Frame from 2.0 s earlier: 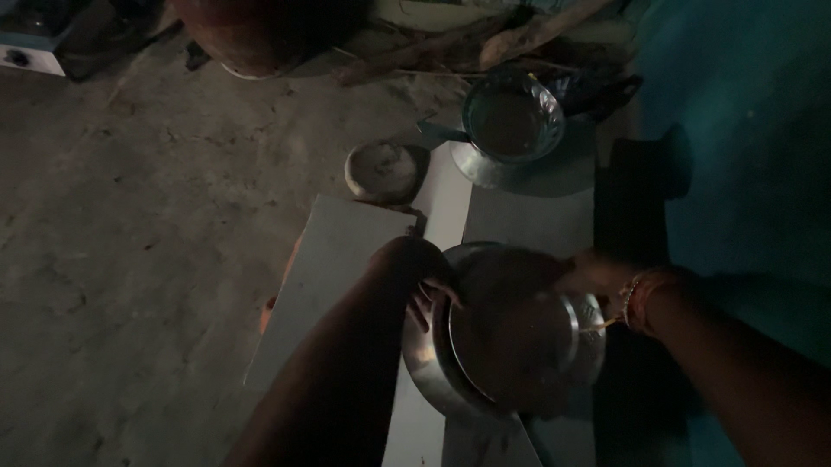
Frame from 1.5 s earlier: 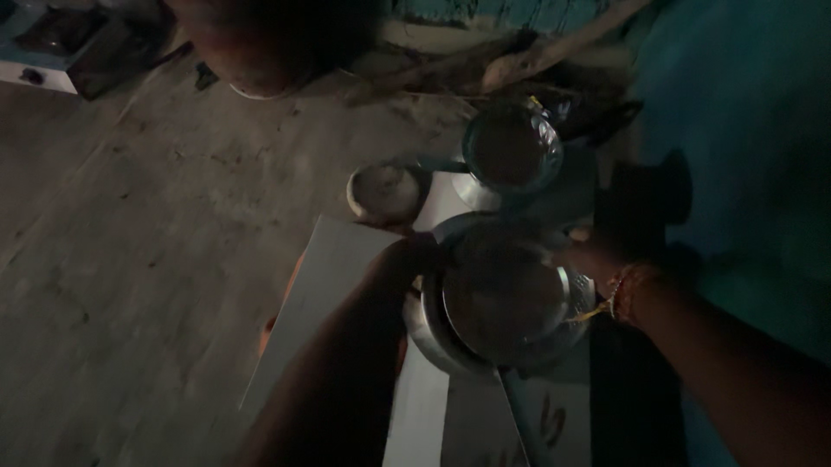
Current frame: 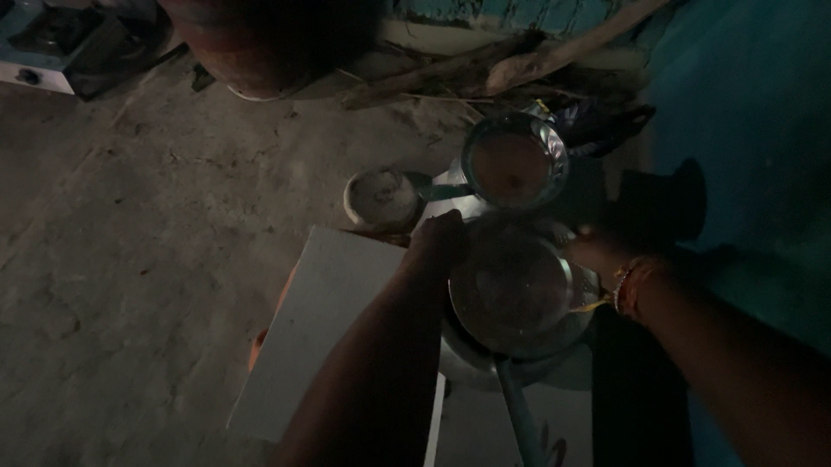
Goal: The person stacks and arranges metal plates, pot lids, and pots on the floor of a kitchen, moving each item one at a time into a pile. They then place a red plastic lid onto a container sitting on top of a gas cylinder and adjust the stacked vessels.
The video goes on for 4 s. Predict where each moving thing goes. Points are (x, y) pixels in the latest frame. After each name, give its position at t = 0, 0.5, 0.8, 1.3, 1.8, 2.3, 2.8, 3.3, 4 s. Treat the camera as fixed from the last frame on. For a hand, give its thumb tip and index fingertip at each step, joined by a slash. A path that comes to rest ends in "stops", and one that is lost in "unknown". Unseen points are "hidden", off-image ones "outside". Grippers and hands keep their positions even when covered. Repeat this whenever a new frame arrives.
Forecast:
left hand: (467, 237)/(459, 236) (467, 238)/(462, 237) (466, 238)/(462, 239) (468, 245)/(460, 239) (454, 232)/(430, 202) (374, 218)/(332, 165) (203, 189)/(146, 134) (53, 109)/outside outside
right hand: (558, 248)/(563, 245) (540, 253)/(549, 253) (553, 254)/(577, 238) (564, 257)/(570, 249) (549, 239)/(556, 237) (479, 225)/(500, 203) (327, 187)/(356, 184) (158, 84)/(204, 100) outside

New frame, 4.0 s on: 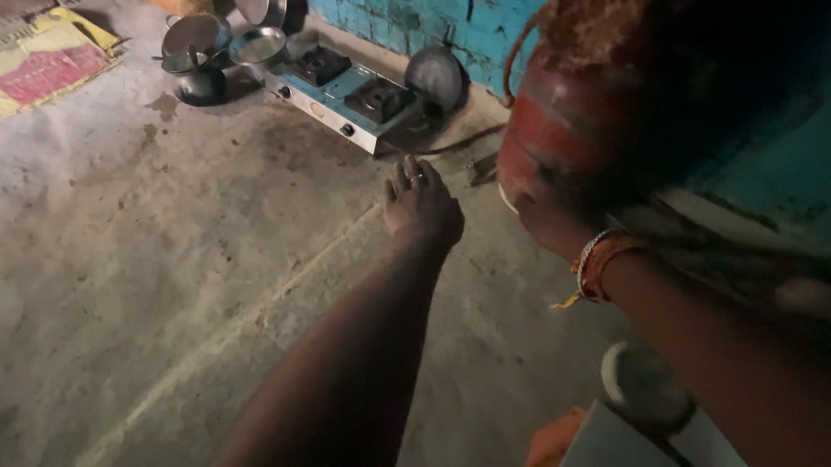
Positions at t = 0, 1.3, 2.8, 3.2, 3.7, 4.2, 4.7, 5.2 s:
left hand: (453, 200)/(421, 158) (329, 42)/(301, 18) outside outside outside outside outside outside
right hand: (523, 196)/(523, 162) (375, 38)/(390, 38) outside outside outside outside outside outside

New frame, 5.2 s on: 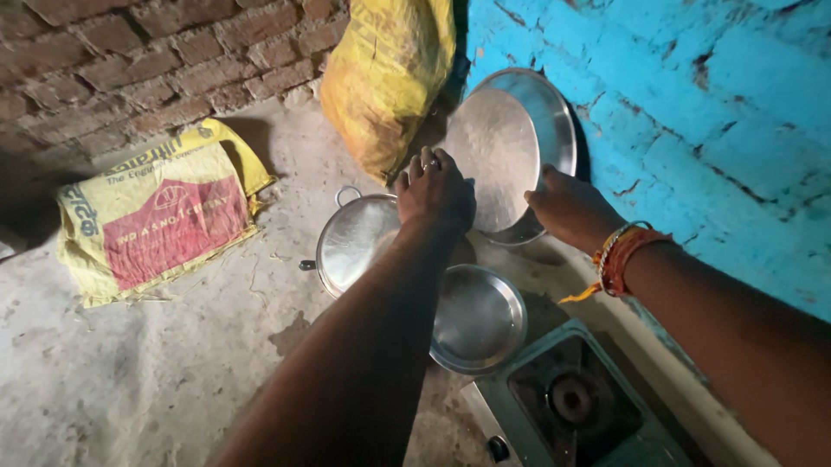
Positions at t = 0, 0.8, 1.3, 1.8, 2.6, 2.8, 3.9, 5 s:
two-handled wok covered with a steel plate: (360, 241) (360, 241) (360, 241) (360, 241) (360, 241) (360, 241) (360, 241) (358, 212)
left hand: (471, 182)/(436, 148) (442, 168)/(417, 141) (431, 173)/(408, 143) (387, 166)/(367, 145) (310, 181)/(297, 164) (310, 195)/(292, 174) (339, 238)/(305, 220) (304, 224)/(276, 232)
right hand: (526, 198)/(544, 182) (503, 185)/(518, 170) (489, 181)/(501, 171) (455, 173)/(468, 149) (384, 188)/(407, 177) (376, 197)/(401, 185) (382, 225)/(409, 215) (382, 178)/(390, 179)

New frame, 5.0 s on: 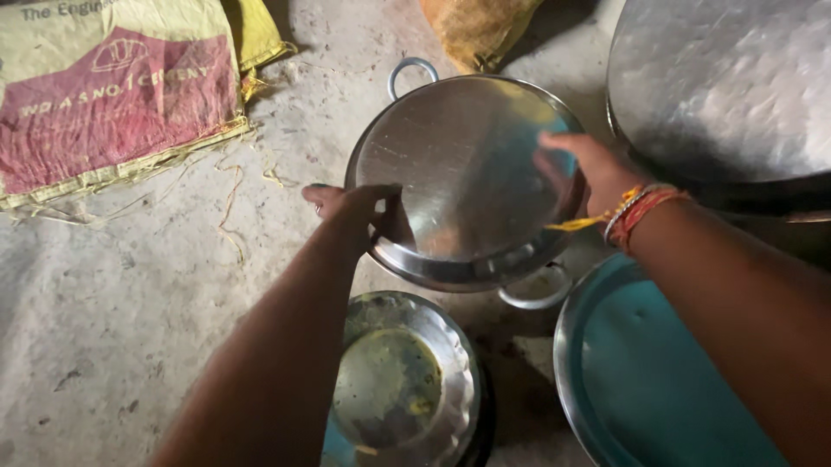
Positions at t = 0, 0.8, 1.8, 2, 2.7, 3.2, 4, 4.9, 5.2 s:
two-handled wok covered with a steel plate: (467, 182) (467, 192) (497, 223) (506, 235) (670, 307) outside outside hidden hidden
left hand: (392, 191)/(335, 194) (378, 170)/(319, 162) (349, 187)/(347, 204) (361, 204)/(354, 227) (528, 271)/(474, 259) outside/(738, 465) unknown
right hand: (551, 137)/(552, 140) (534, 152)/(537, 154) (624, 156)/(626, 168) (653, 169)/(705, 117) outside outside unknown

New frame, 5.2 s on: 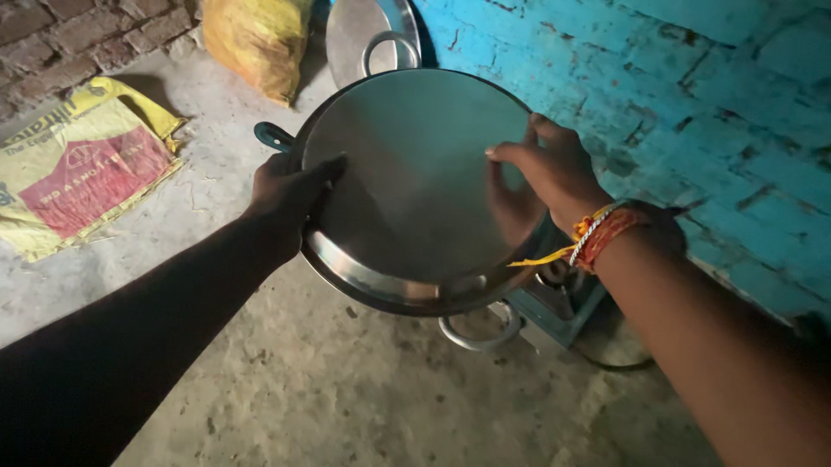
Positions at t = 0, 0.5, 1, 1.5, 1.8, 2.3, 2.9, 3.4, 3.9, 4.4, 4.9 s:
two-handled wok covered with a steel plate: (422, 191) (472, 229) (478, 271) (498, 339) (531, 386) outside outside outside hidden hidden hidden
left hand: (339, 160)/(333, 157) (386, 197)/(368, 196) (377, 231)/(358, 219) (384, 286)/(378, 258) (410, 317)/(399, 277) (560, 463)/(534, 396) outside outside unknown
right hand: (497, 150)/(515, 133) (561, 191)/(576, 165) (574, 228)/(601, 220) (608, 312)/(643, 313) (664, 375)/(710, 382) outside outside unknown

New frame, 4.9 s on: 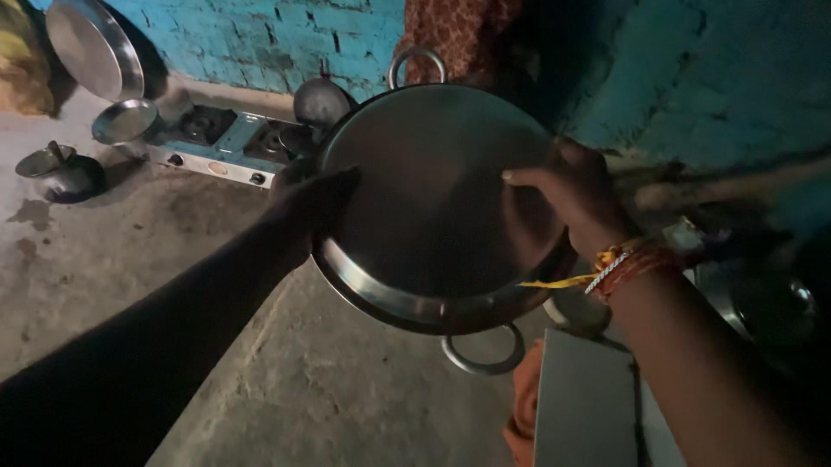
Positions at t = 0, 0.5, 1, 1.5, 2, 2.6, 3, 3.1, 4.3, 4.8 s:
two-handled wok covered with a steel plate: (441, 208) (471, 267) (518, 351) outside outside outside outside outside outside outside
left hand: (351, 171)/(346, 167) (379, 223)/(380, 219) (418, 294)/(413, 295) (556, 410)/(537, 389) outside outside outside outside outside outside
right hand: (511, 175)/(519, 158) (543, 244)/(551, 217) (607, 347)/(630, 313) outside/(785, 429) outside outside outside outside outside outside

